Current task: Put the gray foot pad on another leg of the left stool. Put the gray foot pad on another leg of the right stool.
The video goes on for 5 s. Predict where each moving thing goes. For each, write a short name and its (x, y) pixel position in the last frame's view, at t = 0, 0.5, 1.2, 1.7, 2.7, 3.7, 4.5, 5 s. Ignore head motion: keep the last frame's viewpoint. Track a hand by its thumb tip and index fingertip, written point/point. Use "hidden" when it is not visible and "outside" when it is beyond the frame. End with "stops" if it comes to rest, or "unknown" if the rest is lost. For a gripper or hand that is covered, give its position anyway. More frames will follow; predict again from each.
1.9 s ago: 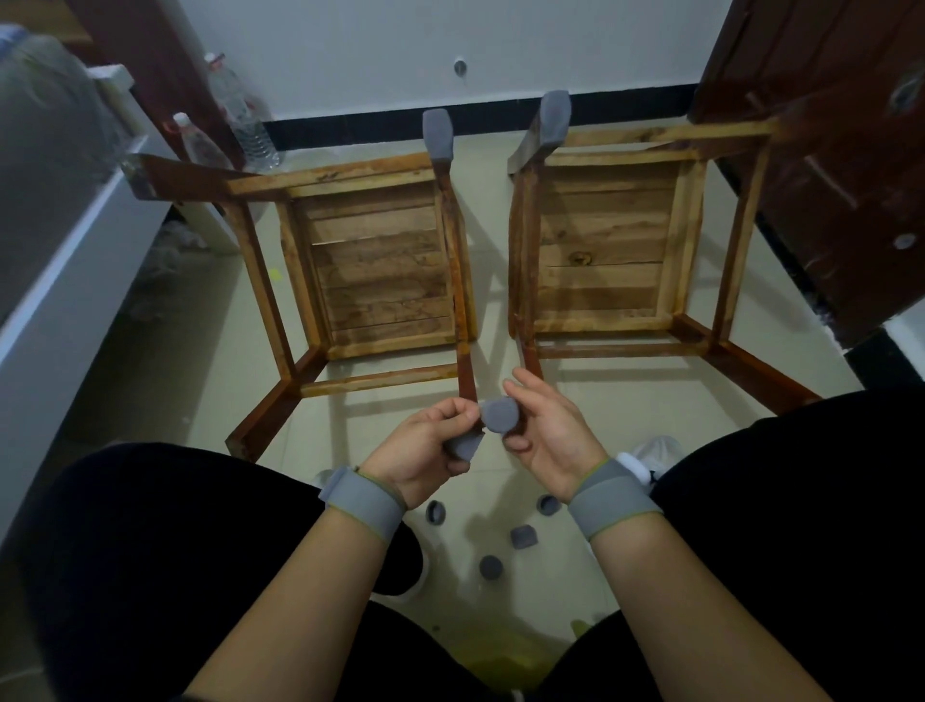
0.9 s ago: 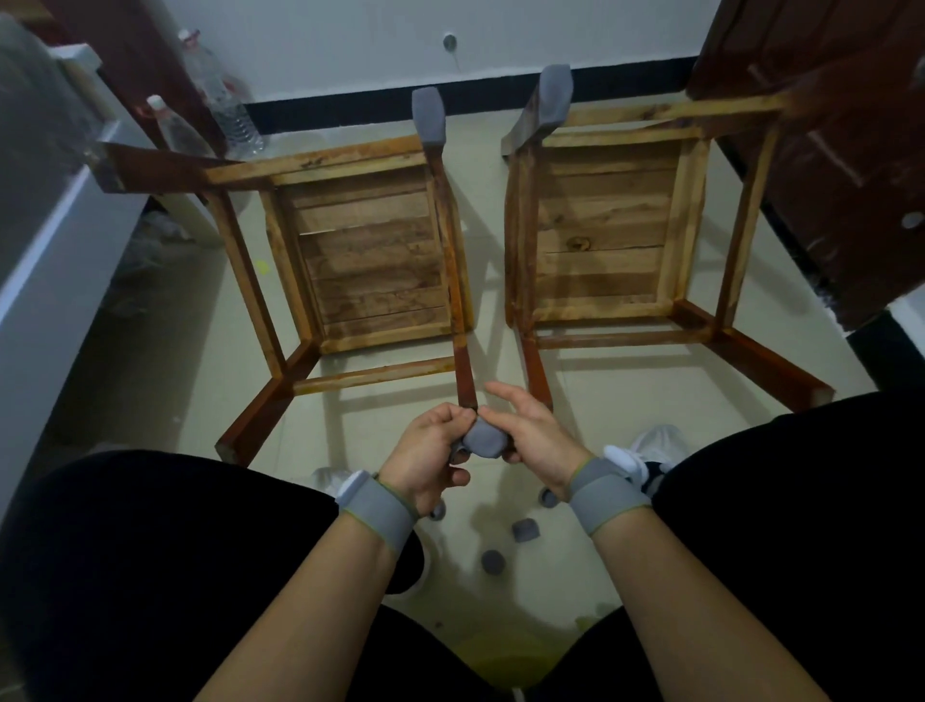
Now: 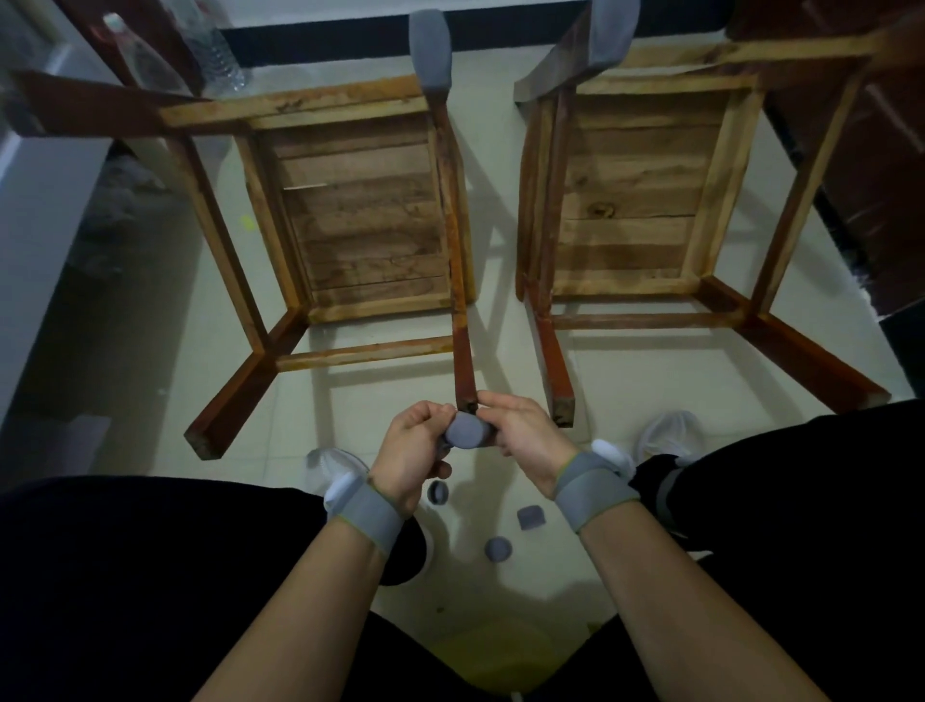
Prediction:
gray foot pad: (465, 430) (465, 405) (465, 401) (464, 407) (468, 411) (471, 409) hidden hidden
left hand: (452, 407)/(456, 420) (446, 384)/(450, 401) (449, 382)/(454, 400) (434, 373)/(450, 420) (438, 370)/(444, 408) (472, 366)/(462, 408) (493, 356)/(492, 347) (521, 355)/(515, 357)
right hand: (480, 410)/(474, 394) (481, 381)/(502, 345) (496, 378)/(507, 363) (499, 377)/(503, 364) (498, 392)/(489, 379) (498, 417)/(499, 408) (558, 492)/(551, 496) (535, 500)/(544, 489)

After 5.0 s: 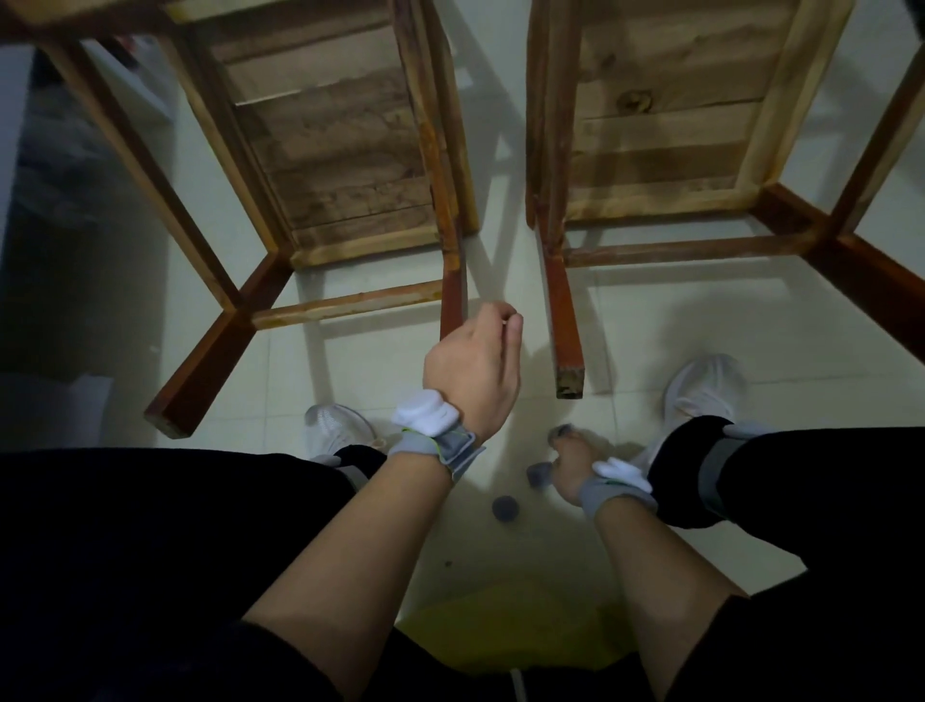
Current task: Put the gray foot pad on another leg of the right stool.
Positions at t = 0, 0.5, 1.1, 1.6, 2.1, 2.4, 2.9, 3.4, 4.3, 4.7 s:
gray foot pad: hidden hidden hidden (513, 435) (527, 419) (532, 421) (534, 429) (531, 437) (531, 458) (537, 461)
gray foot pad: (559, 433) (615, 369) (572, 405) (572, 392) (566, 389) (569, 399) (577, 388) (581, 397) (582, 431) (590, 439)
left hand: (513, 315)/(509, 316) (495, 342)/(518, 333) (533, 384)/(552, 383) (543, 389)/(560, 387) (544, 383)/(561, 390) (542, 390)/(559, 397) (552, 390)/(563, 393) (547, 396)/(560, 405) (573, 419)/(579, 430) (589, 412)/(595, 427)
right hand: (545, 460)/(556, 445) (618, 370)/(627, 357) (598, 406)/(588, 369) (598, 377)/(608, 327) (594, 368)/(597, 322) (579, 373)/(576, 337) (601, 373)/(607, 324) (601, 383)/(603, 347) (606, 394)/(608, 343) (586, 382)/(586, 349)

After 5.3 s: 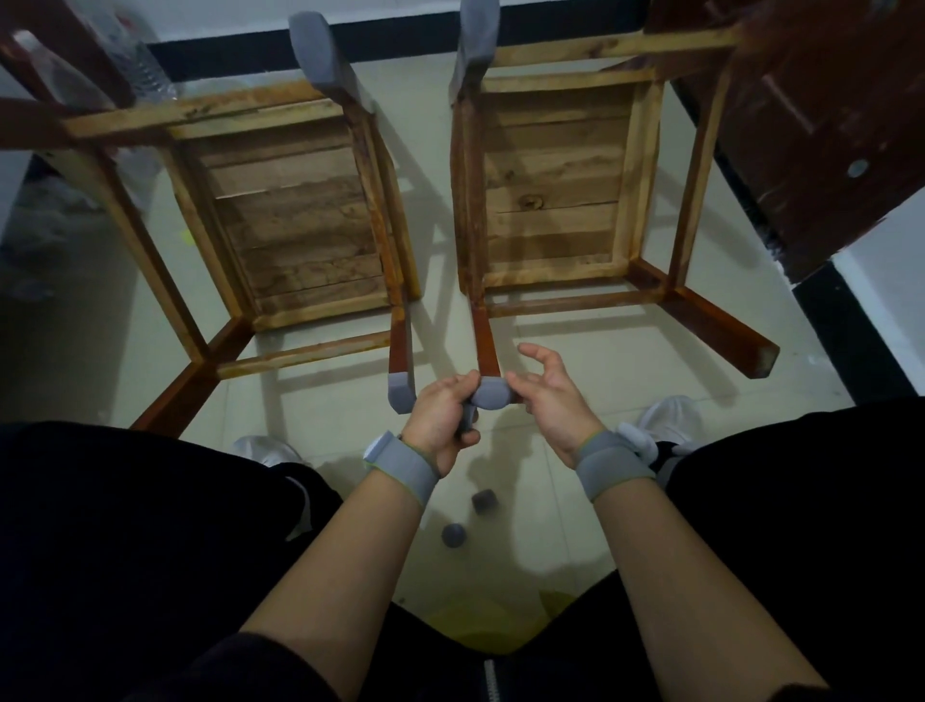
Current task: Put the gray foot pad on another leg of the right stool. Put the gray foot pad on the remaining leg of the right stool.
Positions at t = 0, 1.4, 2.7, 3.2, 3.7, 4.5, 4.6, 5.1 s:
gray foot pad: (468, 417) hidden hidden hidden hidden hidden hidden (434, 341)
gray foot pad: (491, 392) (486, 384) (495, 389) (497, 386) (493, 381) (460, 384) (455, 385) (425, 388)
wooden stool: (562, 185) (562, 185) (562, 185) (562, 185) (562, 185) (561, 185) (552, 183) (534, 186)
left hand: (475, 376)/(482, 385) (464, 363)/(478, 392) (475, 387)/(489, 407) (467, 361)/(485, 392) (458, 353)/(476, 391) (496, 366)/(469, 349) (474, 368)/(458, 346) (439, 315)/(438, 317)
right hand: (508, 371)/(515, 346) (520, 352)/(513, 345) (510, 351)/(510, 360) (520, 355)/(516, 368) (505, 344)/(500, 350) (550, 373)/(553, 367) (544, 374)/(549, 367) (545, 312)/(531, 334)

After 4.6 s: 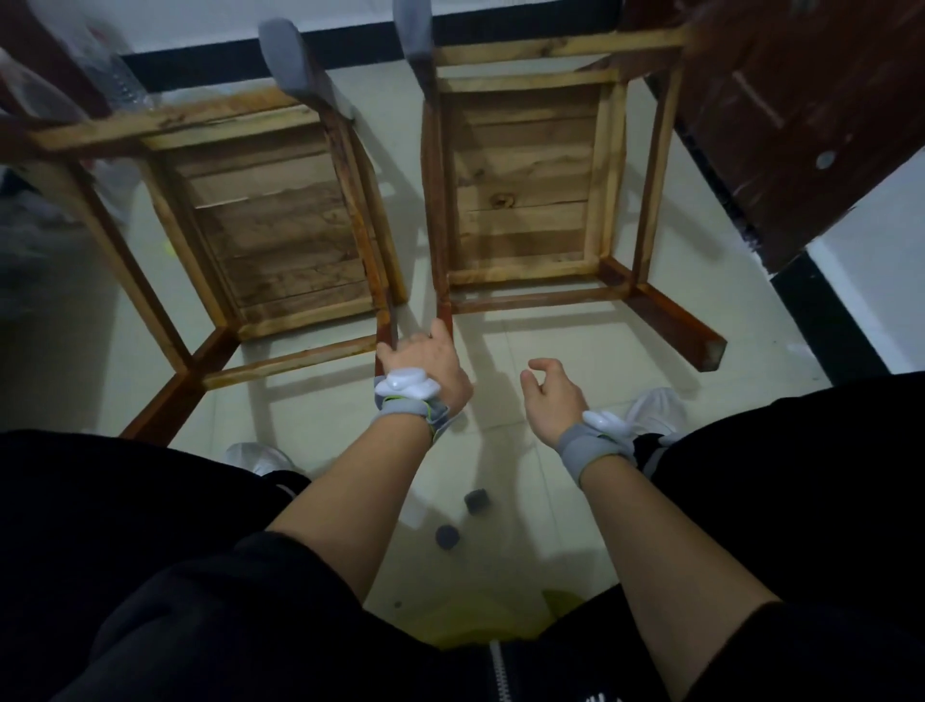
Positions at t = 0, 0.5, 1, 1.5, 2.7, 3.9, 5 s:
gray foot pad: hidden (413, 342) (544, 119) (669, 37) (750, 23) (778, 1) (773, 5)
gray foot pad: (435, 384) (403, 388) (417, 371) hidden hidden hidden hidden
wooden stool: (526, 182) (509, 187) (518, 164) stops
left hand: (455, 368)/(439, 346) (417, 316)/(416, 318) (541, 101)/(543, 115) (665, 26)/(654, 23) (717, 33)/(738, 30) outside outside
right hand: (526, 370)/(531, 363) (522, 309)/(509, 332) (648, 71)/(631, 78) (719, 20)/(682, 32) outside outside outside

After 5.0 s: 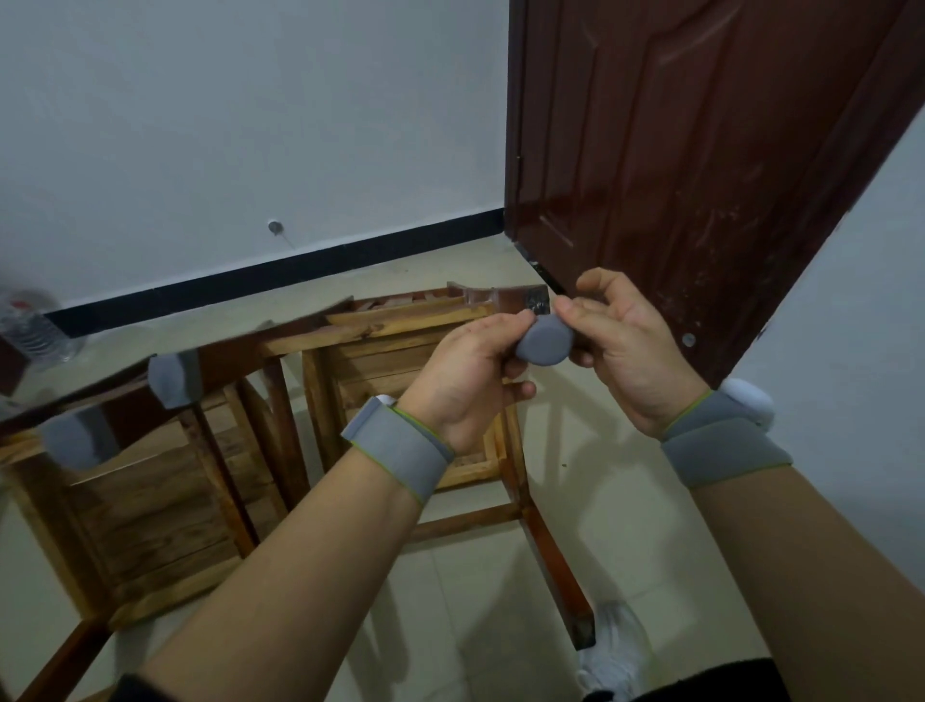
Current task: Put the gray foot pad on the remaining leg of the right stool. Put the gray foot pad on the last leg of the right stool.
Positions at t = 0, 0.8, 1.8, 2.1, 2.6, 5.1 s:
gray foot pad: (543, 340) (537, 296) (536, 313) stops
left hand: (531, 315)/(549, 322) (507, 278)/(511, 291) (507, 283)/(509, 311) (505, 279)/(499, 304) (487, 302)/(486, 310) outside
right hand: (556, 293)/(571, 281) (551, 262)/(574, 255) (574, 295)/(574, 284) (568, 280)/(562, 269) (558, 287)/(570, 266) outside

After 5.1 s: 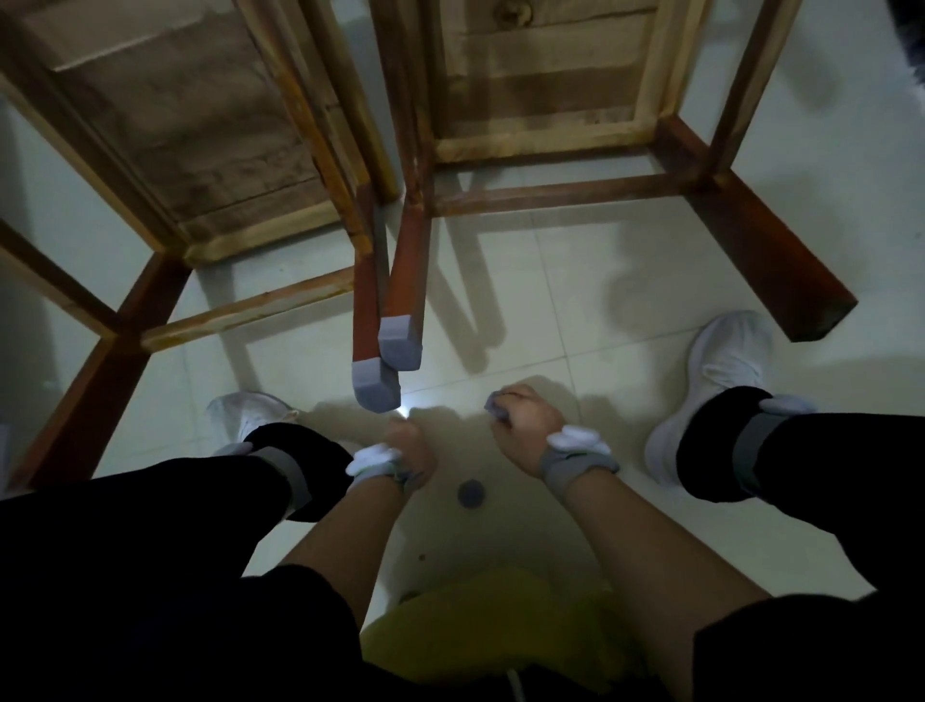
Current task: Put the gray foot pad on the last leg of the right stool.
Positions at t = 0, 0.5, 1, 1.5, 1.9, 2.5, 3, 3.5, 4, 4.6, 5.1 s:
gray foot pad: (496, 405) (535, 390) (720, 242) outside outside outside outside outside outside outside outside
gray foot pad: hidden hidden hidden (824, 283) (858, 245) (898, 184) (835, 158) (825, 276) (896, 254) outside (917, 286)
left hand: (432, 443)/(415, 439) (480, 425)/(477, 404) (597, 266)/(583, 278) outside outside outside outside outside outside outside outside
right hand: (499, 421)/(490, 414) (540, 375)/(548, 353) (739, 251)/(747, 205) outside outside outside outside outside outside outside outside

